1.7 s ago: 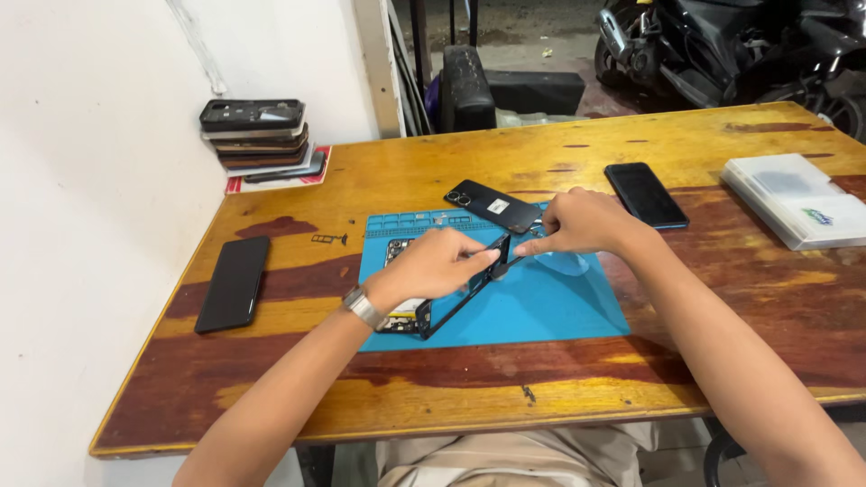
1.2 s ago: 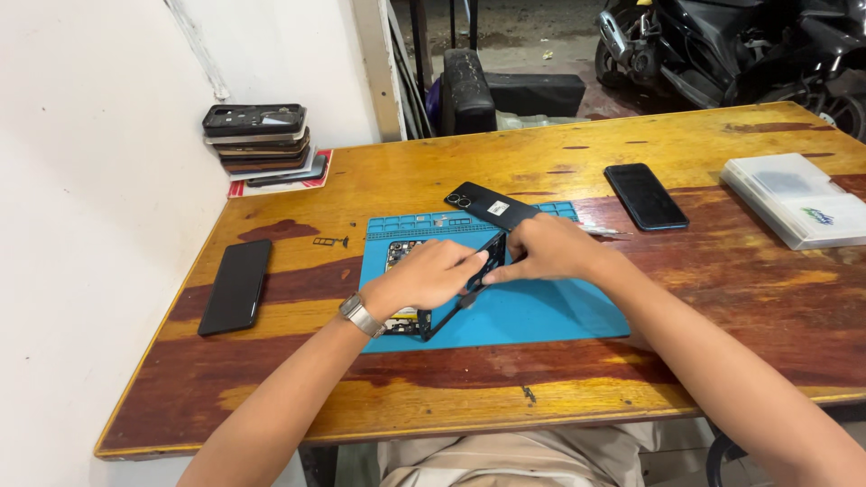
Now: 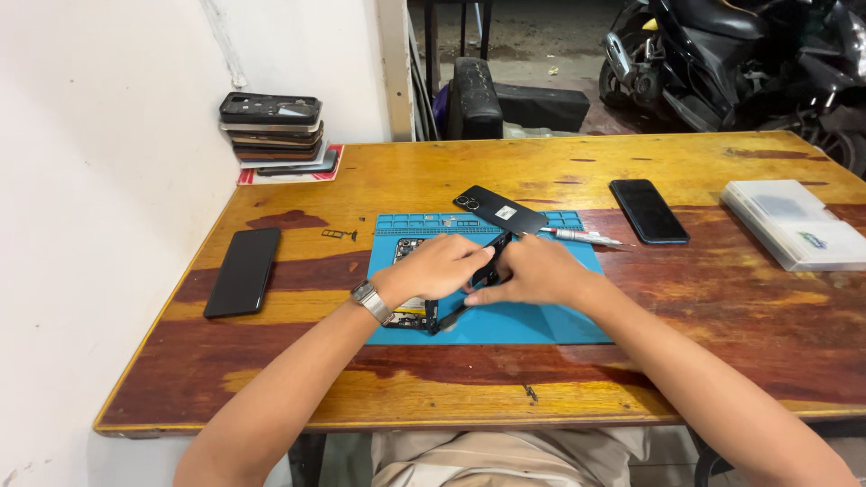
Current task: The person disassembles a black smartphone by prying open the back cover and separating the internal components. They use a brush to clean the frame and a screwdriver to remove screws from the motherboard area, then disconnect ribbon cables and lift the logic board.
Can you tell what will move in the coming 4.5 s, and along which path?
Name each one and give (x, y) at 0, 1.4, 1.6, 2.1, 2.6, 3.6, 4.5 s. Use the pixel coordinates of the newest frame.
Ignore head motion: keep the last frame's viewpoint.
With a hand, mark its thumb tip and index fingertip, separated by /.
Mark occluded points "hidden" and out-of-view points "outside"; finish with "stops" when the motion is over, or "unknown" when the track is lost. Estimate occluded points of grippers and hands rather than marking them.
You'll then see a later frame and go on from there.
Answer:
black plastic phone midframe: (470, 281) (474, 282) (473, 281) (471, 282) (470, 288) (480, 218) (479, 219)
small black cleaning brush: (484, 292) (526, 256) (535, 250) (539, 244) (508, 275) (530, 243) (515, 259)
left hand: (493, 252)/(474, 279) (497, 252)/(482, 274) (497, 253)/(485, 275) (497, 255)/(484, 275) (500, 253)/(492, 269) (467, 256)/(464, 236) (465, 262)/(463, 194)
right hand: (476, 306)/(529, 292) (515, 268)/(557, 252) (521, 262)/(562, 250) (526, 257)/(563, 243) (492, 288)/(499, 228) (527, 248)/(544, 240) (500, 270)/(524, 263)

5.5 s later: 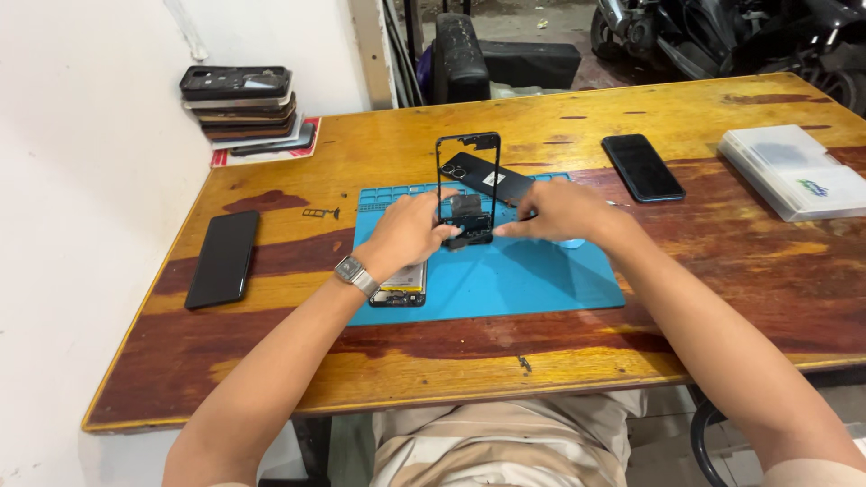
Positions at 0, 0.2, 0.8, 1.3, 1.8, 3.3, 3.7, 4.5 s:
black plastic phone midframe: (467, 189) (468, 188) (489, 191) (507, 184) (499, 203) (494, 212) stops
small black cleaning brush: (511, 227) (532, 223) (536, 220) (539, 217) (542, 206) (529, 223) (507, 229) (511, 227)
left hand: (457, 230)/(457, 192) (457, 232)/(453, 195) (462, 234)/(448, 188) (475, 227)/(471, 180) (474, 216)/(463, 207) (458, 229)/(450, 205) stops
right hand: (499, 239)/(528, 227) (527, 235)/(563, 223) (531, 234)/(564, 218) (531, 230)/(568, 218) (539, 214)/(586, 214) (519, 232)/(550, 219) (498, 238)/(530, 227) (499, 238)/(536, 230)

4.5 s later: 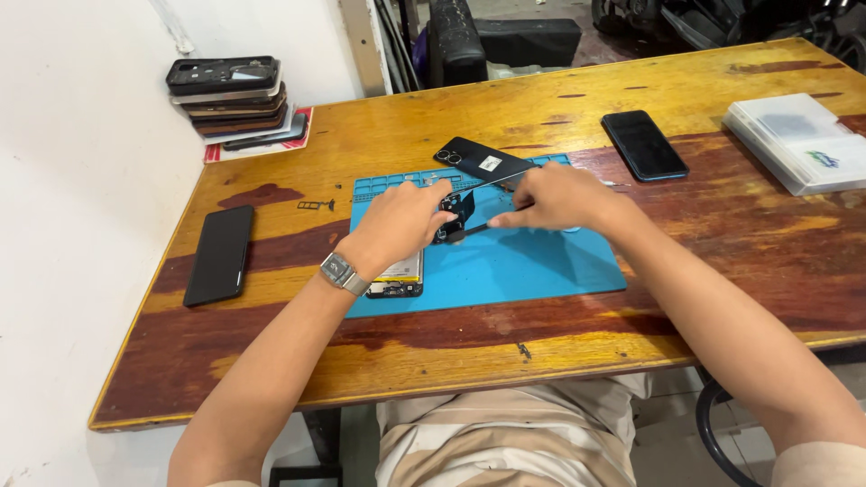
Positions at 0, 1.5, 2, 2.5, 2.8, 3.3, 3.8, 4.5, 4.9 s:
black plastic phone midframe: (487, 206) (487, 202) (483, 171) (452, 186) (452, 186) (450, 185) (446, 185) (438, 183) (439, 184)
small black cleaning brush: (506, 219) (558, 194) (546, 148) (519, 155) (503, 139) (506, 136) (506, 134) (502, 141) (506, 165)
left hand: (451, 220)/(443, 198) (453, 221)/(443, 200) (453, 185)/(439, 150) (432, 139)/(435, 123) (430, 143)/(441, 114) (429, 146)/(436, 117) (423, 144)/(431, 118) (411, 137)/(412, 128) (409, 143)/(408, 131)
right hand: (494, 230)/(532, 221) (548, 207)/(580, 193) (553, 156)/(581, 145) (522, 168)/(557, 156) (508, 149)/(535, 142) (507, 145)/(535, 139) (508, 143)/(539, 140) (504, 147)/(533, 146) (503, 175)/(534, 164)

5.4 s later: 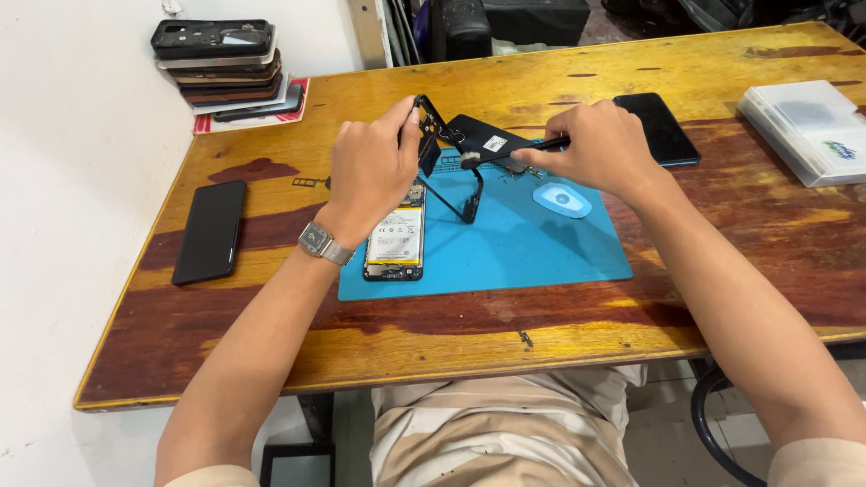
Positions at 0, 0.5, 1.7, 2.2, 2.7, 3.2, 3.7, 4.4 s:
black plastic phone midframe: (444, 161) (445, 160) (448, 158) (448, 155) (463, 139) (468, 139) (488, 144) (481, 139)
small black cleaning brush: (522, 149) (524, 145) (517, 140) (534, 159) (541, 167) (539, 171) (547, 159) (549, 170)
left hand: (417, 114)/(418, 102) (420, 115)/(420, 102) (420, 117)/(418, 104) (445, 140)/(418, 96) (475, 203)/(461, 208) (472, 204)/(462, 205) (473, 205)/(463, 209) (468, 205)/(456, 210)
right hand: (521, 164)/(559, 150) (517, 161)/(558, 152) (515, 152)/(555, 150) (527, 170)/(560, 163) (534, 176)/(567, 169) (528, 178)/(565, 180) (551, 169)/(589, 162) (551, 180)/(583, 165)

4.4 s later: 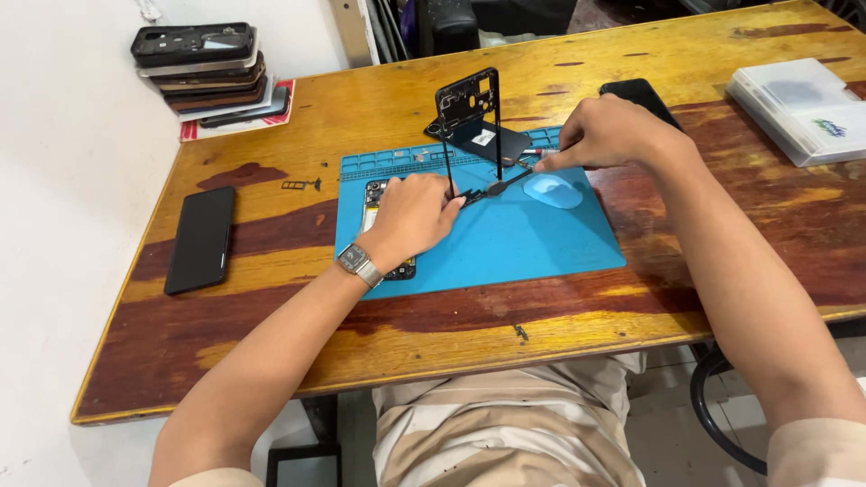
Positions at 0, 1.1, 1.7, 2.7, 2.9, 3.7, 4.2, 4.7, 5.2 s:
black plastic phone midframe: (471, 137) (463, 142) (471, 163) (461, 169) stops
small black cleaning brush: (540, 165) (483, 184) (483, 192) (516, 265) (510, 261) (513, 197) (565, 217) (544, 251) (547, 258)
left hand: (460, 203)/(448, 208) (444, 138)/(441, 165) (476, 177)/(458, 164) (462, 189)/(440, 179) (467, 191)/(444, 182) stops
right hand: (542, 174)/(574, 158) (498, 188)/(488, 146) (491, 208)/(480, 147) (519, 264)/(554, 250) (513, 260)/(547, 254) (524, 189)/(540, 200) (574, 209)/(601, 208) (551, 234)/(576, 231) (555, 241)/(579, 232)

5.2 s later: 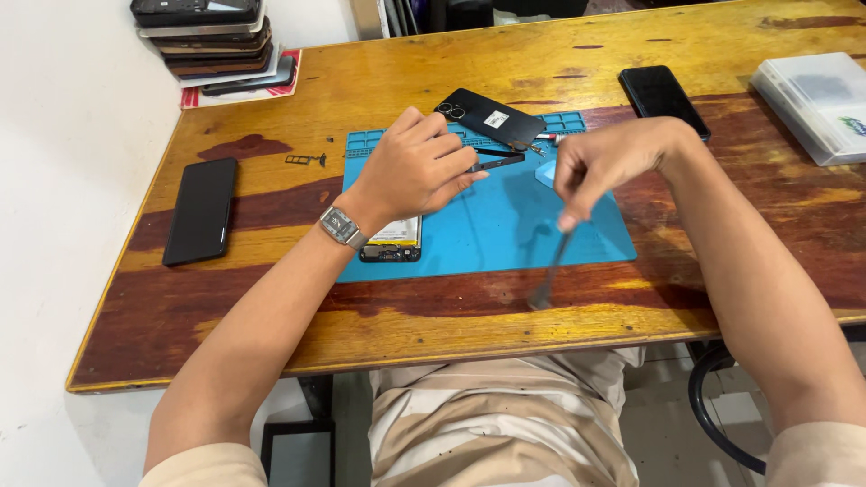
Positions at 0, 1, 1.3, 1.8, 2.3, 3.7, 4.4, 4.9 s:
black plastic phone midframe: (480, 158) (483, 158) (486, 160) (470, 120) (470, 127) (477, 161) (470, 108) (501, 140)
small black cleaning brush: (560, 248) (602, 234) (511, 272) (530, 281) (474, 273) (513, 109) (487, 101) (495, 96)
left hand: (483, 178)/(464, 165) (485, 179)/(466, 168) (487, 180)/(468, 167) (466, 133)/(448, 131) (470, 141)/(449, 136) (436, 93)/(467, 113) (408, 75)/(437, 83) (443, 118)/(414, 147)
right hand: (570, 231)/(594, 223) (599, 204)/(621, 191) (504, 235)/(534, 219) (518, 242)/(543, 233) (475, 237)/(513, 236) (528, 100)/(554, 125) (477, 181)/(524, 109) (498, 185)/(544, 129)

